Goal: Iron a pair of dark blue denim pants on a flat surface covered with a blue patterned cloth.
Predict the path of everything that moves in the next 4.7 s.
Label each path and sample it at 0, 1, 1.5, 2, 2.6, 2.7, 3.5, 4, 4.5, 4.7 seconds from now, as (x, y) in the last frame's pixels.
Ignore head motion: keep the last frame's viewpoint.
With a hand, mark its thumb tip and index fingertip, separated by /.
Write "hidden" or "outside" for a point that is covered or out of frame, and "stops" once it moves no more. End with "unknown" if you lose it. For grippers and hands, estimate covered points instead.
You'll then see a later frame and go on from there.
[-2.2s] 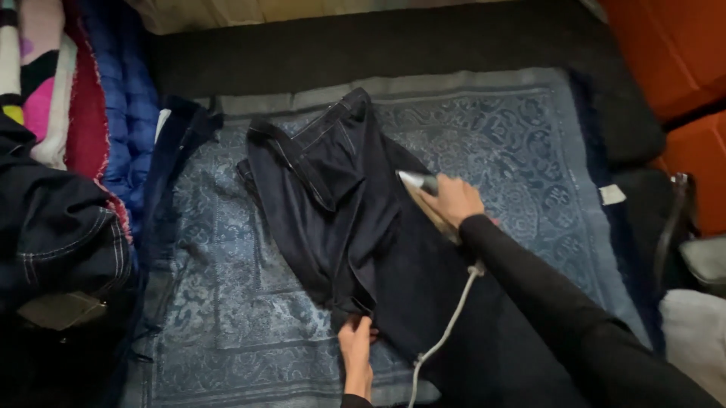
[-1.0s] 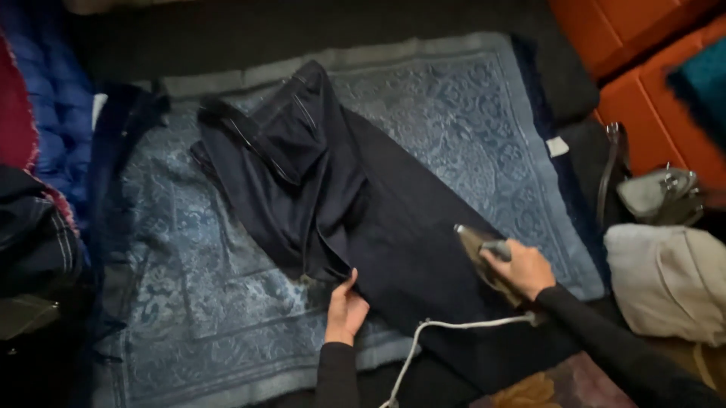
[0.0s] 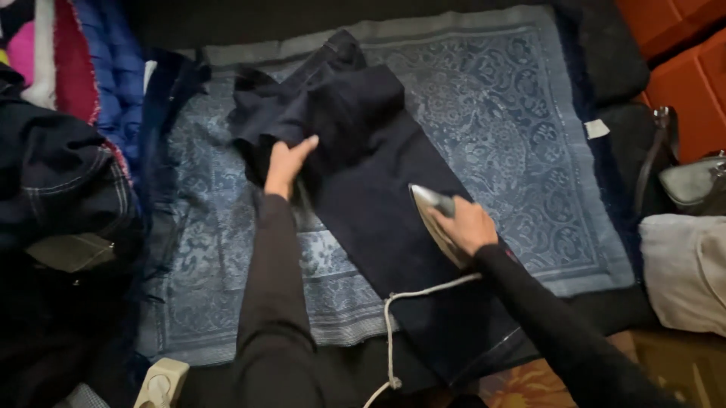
dark blue denim pants: (363, 170) (370, 173) (370, 173) (370, 173) (370, 173) (370, 173) (388, 165) (354, 150) (353, 161) (353, 161)
gray and red corded iron: (445, 223) (384, 227) (371, 250) (424, 276) (434, 177) (443, 176) (501, 245) (448, 241) (407, 215) (392, 250)
left hand: (313, 138)/(309, 135) (301, 173)/(293, 176) (305, 180)/(297, 181) (305, 190)/(300, 189) (302, 192)/(299, 190) (303, 191)/(300, 189) (351, 165)/(370, 163) (316, 131)/(301, 129) (305, 250)/(290, 235) (307, 287)/(277, 268)
right hand: (430, 211)/(450, 213) (368, 220)/(389, 217) (351, 244)/(366, 237) (410, 277)/(430, 270) (424, 163)/(447, 164) (432, 161)/(455, 163) (492, 237)/(512, 240) (437, 229)/(452, 225) (392, 204)/(407, 200) (378, 242)/(392, 234)

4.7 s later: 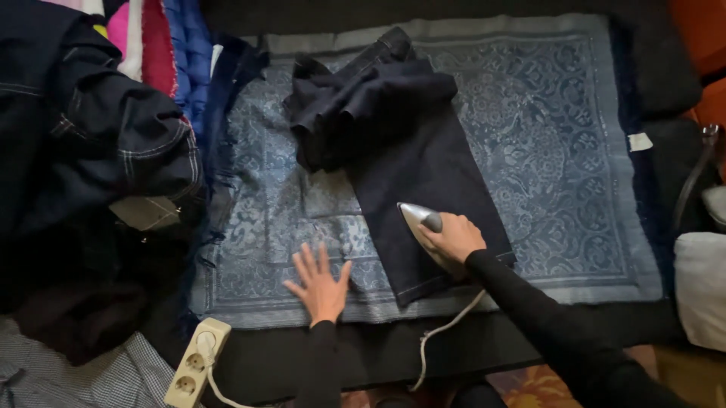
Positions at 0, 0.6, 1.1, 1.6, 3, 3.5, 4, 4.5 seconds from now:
gray and red corded iron: (432, 235) (394, 248) (458, 201) (482, 228) (408, 269) (376, 289) (285, 272) (280, 266)
left hand: (345, 262)/(318, 243) (287, 267)/(245, 253) (303, 268)/(278, 250) (410, 292)/(401, 275) (437, 371)/(429, 378) (409, 398)/(401, 403) outside (337, 393)/(330, 384)
right hand: (420, 225)/(433, 220) (379, 242)/(392, 237) (448, 191)/(469, 191) (474, 233)/(480, 225) (392, 283)/(408, 277) (357, 298)/(376, 296) (290, 306)/(289, 278) (293, 306)/(289, 279)

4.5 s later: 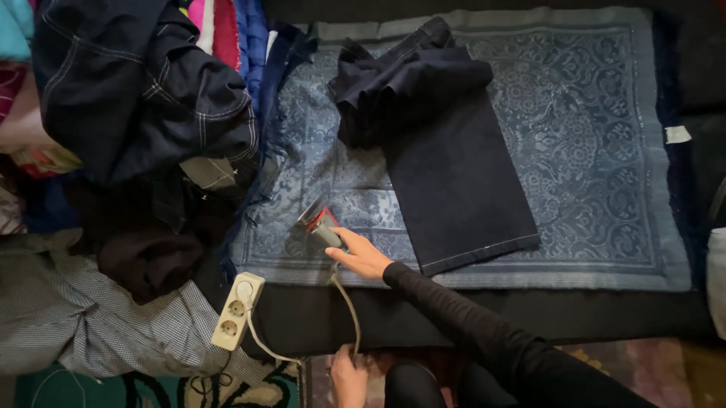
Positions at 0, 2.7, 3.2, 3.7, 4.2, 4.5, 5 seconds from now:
dark blue denim pants: (434, 130) (513, 216) (511, 227) (519, 218) (493, 223) (496, 203) (492, 189)
gray and red corded iron: (319, 227) (344, 209) stops
left hand: (359, 354)/(353, 346) (574, 229)/(555, 211) (583, 365)/(593, 352) outside/(686, 398) (557, 312)/(551, 305) (479, 261)/(465, 261) (473, 243)/(475, 251)
right hand: (329, 251)/(327, 231) (686, 396)/(697, 373) (661, 374)/(650, 371) (659, 391)/(640, 382) (645, 395)/(632, 402) (612, 269)/(614, 266) (556, 201)/(574, 195)

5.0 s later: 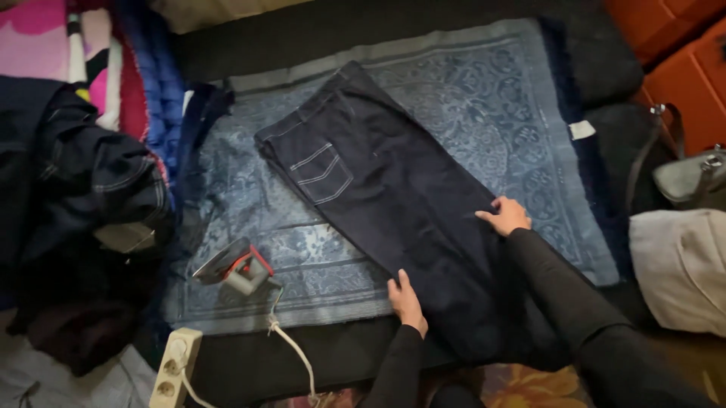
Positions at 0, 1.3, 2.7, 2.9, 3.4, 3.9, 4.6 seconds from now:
dark blue denim pants: (420, 210) (438, 231) (444, 115) (422, 141) (413, 172) (422, 170) (422, 163)
left hand: (400, 271)/(405, 279) (418, 307)/(390, 302) outside (261, 106)/(251, 92) (463, 267)/(470, 275) (497, 294)/(492, 293) (509, 298)/(512, 299)
right hand: (477, 214)/(494, 204) (512, 247)/(511, 246) (617, 315)/(602, 281) (554, 299)/(533, 270) (483, 309)/(487, 291) (563, 296)/(580, 310) (590, 289)/(584, 287)

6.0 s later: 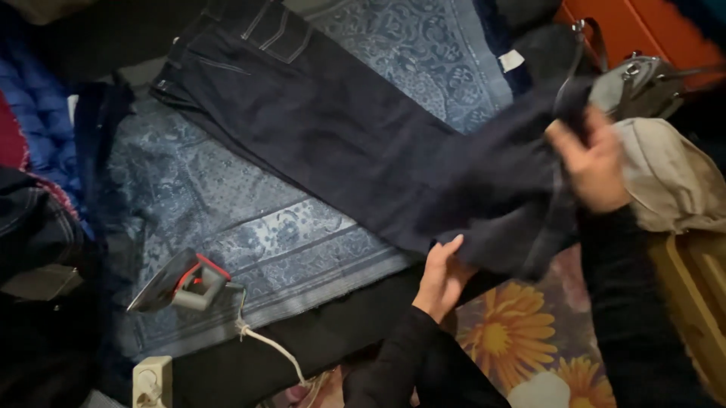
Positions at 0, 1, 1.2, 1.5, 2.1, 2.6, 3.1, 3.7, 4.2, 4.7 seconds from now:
dark blue denim pants: (369, 142) (348, 146) (351, 157) (335, 147) stops
gray and red corded iron: (187, 283) (187, 283) (187, 283) (187, 283) (187, 283) (166, 283) (397, 227) (368, 204) (426, 222) (384, 165)
left hand: (455, 238)/(468, 233) (504, 294)/(493, 296) (510, 338)/(501, 316) (506, 365)/(497, 352) (266, 357)/(243, 362) (306, 343)/(303, 331) (364, 330)/(368, 319) (312, 275)/(314, 267) (344, 192)/(329, 168) (345, 199)/(329, 173)
right hand: (556, 131)/(559, 109) (564, 230)/(567, 242) (571, 244)/(564, 244) (577, 278)/(587, 291) (216, 357)/(218, 306) (164, 305)/(182, 281) (380, 228)/(399, 217) (351, 200)/(375, 193) (412, 222)/(436, 218) (372, 158)/(394, 158)

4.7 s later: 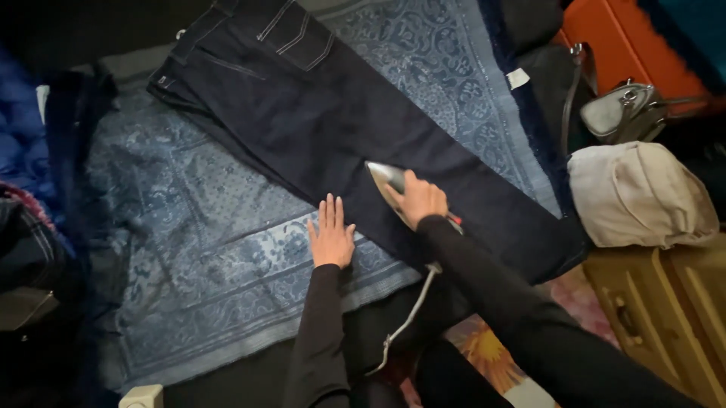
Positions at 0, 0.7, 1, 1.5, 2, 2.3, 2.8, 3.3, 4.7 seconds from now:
dark blue denim pants: (363, 142) (363, 142) (363, 142) (366, 150) (305, 159) (269, 170) stops
gray and red corded iron: (398, 193) (452, 165) (456, 213) (465, 182) (403, 210) (352, 173) (352, 229) (299, 215) (366, 270)
left hand: (353, 226)/(337, 198) (358, 223)/(335, 196) (307, 195)/(293, 195) (250, 99)/(252, 96) (130, 111)/(116, 114) (238, 222)/(235, 220) (269, 228)/(270, 230) (257, 242)/(261, 240) (386, 385)/(388, 379)
right hand: (388, 186)/(410, 186) (445, 150)/(468, 150) (447, 204)/(462, 198) (454, 163)/(466, 162) (388, 199)/(412, 197) (331, 162)/(358, 157) (337, 229)/(354, 217) (280, 214)/(303, 202) (349, 276)/(371, 265)

